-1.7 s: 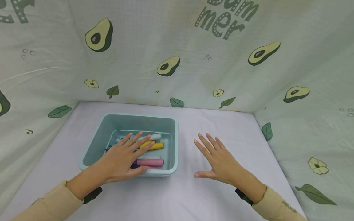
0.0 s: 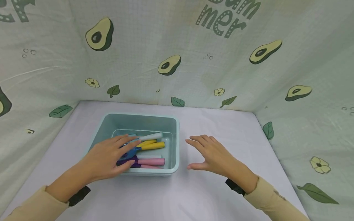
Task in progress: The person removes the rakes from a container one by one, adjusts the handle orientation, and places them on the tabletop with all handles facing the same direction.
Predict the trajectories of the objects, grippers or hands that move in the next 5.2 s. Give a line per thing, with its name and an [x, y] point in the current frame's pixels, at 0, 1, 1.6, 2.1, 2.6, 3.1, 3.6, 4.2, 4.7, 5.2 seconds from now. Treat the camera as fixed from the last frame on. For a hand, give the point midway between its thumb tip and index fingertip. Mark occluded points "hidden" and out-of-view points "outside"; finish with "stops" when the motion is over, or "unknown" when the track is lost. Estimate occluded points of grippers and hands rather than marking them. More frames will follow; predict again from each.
left hand: [136, 153] [114, 146] [95, 142] [87, 141] [86, 143] stops
right hand: [188, 156] [173, 148] [163, 144] [160, 144] [158, 143] [153, 141] [146, 138] [139, 141] [138, 146] [141, 153]

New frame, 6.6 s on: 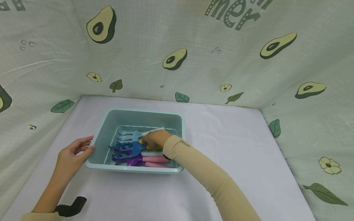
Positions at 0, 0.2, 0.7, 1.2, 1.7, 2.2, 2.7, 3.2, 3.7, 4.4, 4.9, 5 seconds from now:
blue rake with yellow handle: [143, 147] [144, 147] [143, 144] [144, 136] [149, 130] [166, 124] [186, 124] [200, 129] [202, 135] [198, 143] [195, 146] [195, 146]
right hand: [149, 149] [149, 148] [147, 146] [147, 139] [150, 135] [167, 129] [188, 129] [202, 134] [202, 141] [198, 149] [195, 152] [195, 152]

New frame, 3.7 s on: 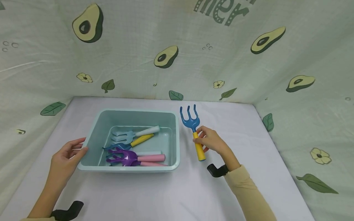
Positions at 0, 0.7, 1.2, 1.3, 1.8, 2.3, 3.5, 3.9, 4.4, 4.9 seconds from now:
blue rake with yellow handle: [195, 133] [192, 141] [189, 144] [189, 144] [186, 146] [186, 149] stops
right hand: [196, 138] [193, 146] [190, 149] [189, 149] [186, 153] [186, 155] [186, 153] [188, 151] [190, 141] [181, 133]

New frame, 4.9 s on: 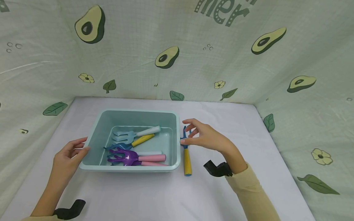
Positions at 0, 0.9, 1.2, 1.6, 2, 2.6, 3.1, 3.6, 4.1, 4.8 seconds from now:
right hand: [182, 133] [145, 132] [136, 139] [132, 148] [134, 155] [133, 163] [143, 165] [142, 167] [141, 167] [137, 165]

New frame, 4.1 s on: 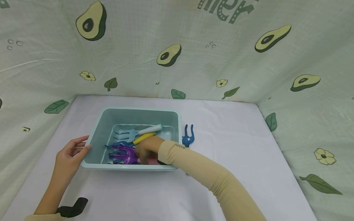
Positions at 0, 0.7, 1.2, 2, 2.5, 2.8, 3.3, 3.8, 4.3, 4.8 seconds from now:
purple rake with pink handle: [139, 157] [137, 158] [136, 153] [144, 138] [161, 127] [176, 126] [197, 132] [205, 139] [207, 145] [206, 148]
right hand: [143, 165] [139, 164] [140, 157] [149, 143] [166, 135] [180, 134] [199, 140] [208, 146] [209, 152] [208, 155]

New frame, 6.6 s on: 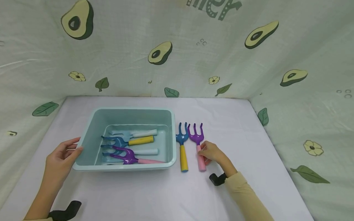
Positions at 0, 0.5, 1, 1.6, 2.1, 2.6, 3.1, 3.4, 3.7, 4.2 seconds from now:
right hand: [201, 153] [201, 152] [201, 151] [199, 148] [197, 139] [183, 128] [164, 122] [149, 123] [139, 127] [132, 131]

